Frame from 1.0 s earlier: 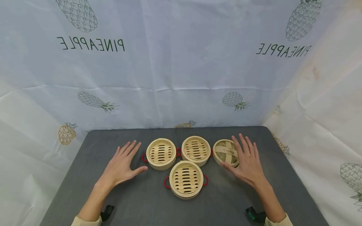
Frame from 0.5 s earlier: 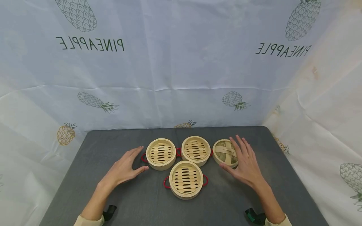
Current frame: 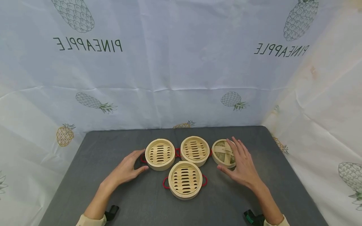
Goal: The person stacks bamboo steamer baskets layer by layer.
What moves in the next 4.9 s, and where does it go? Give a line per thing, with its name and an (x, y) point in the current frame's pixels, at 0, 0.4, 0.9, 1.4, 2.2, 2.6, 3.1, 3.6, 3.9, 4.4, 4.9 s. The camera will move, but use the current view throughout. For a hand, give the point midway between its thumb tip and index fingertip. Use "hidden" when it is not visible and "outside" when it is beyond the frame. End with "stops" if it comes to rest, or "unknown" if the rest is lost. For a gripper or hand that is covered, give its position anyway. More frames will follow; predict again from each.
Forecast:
right hand: (223, 155) (221, 157) (215, 162) (210, 166) (198, 176) (196, 177) (192, 180) (190, 183) (188, 183) stops

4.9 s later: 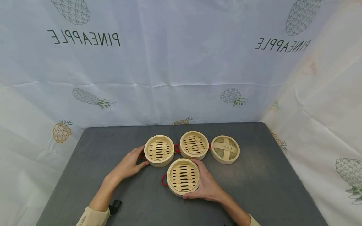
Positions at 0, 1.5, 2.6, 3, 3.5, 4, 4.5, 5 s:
bamboo steamer basket with red handles: (184, 177) (181, 168) (173, 159) (171, 156) (169, 153) (167, 151) (163, 149) (161, 148)
right hand: (186, 178) (184, 169) (176, 160) (174, 158) (172, 153) (169, 151) (166, 150) (164, 148)

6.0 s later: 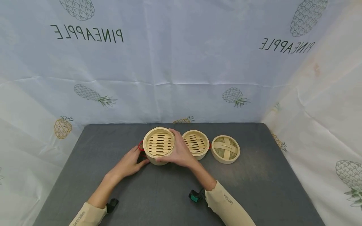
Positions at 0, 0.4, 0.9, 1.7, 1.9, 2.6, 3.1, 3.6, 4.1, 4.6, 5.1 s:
right hand: (162, 144) (162, 143) (162, 143) (162, 143) (161, 143) (162, 142) (162, 143) (162, 143) (162, 142) (164, 142) (171, 141)

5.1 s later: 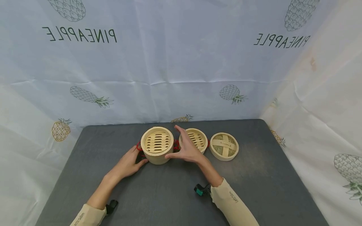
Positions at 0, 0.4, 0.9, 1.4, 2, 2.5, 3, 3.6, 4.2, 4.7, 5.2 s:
right hand: (169, 140) (173, 141) (179, 140) (186, 139) (191, 141) stops

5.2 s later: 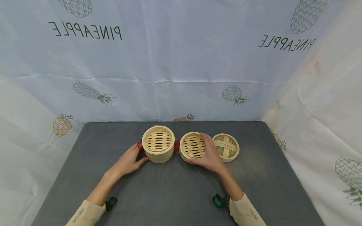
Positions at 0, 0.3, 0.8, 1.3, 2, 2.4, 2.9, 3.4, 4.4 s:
bamboo steamer basket with red handles: (193, 146) (195, 147) (195, 149) (195, 148) (198, 143) (196, 141) (193, 139) (190, 137) (177, 134)
right hand: (194, 146) (195, 147) (196, 150) (196, 150) (198, 144) (197, 142) (194, 140) (190, 137) (178, 135)

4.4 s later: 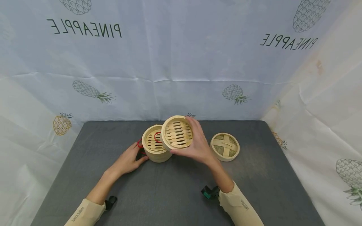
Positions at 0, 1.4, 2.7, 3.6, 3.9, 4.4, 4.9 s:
bamboo steamer basket with red handles: (178, 134) (164, 132) (157, 133) stops
right hand: (178, 134) (164, 132) (157, 132) (154, 132) stops

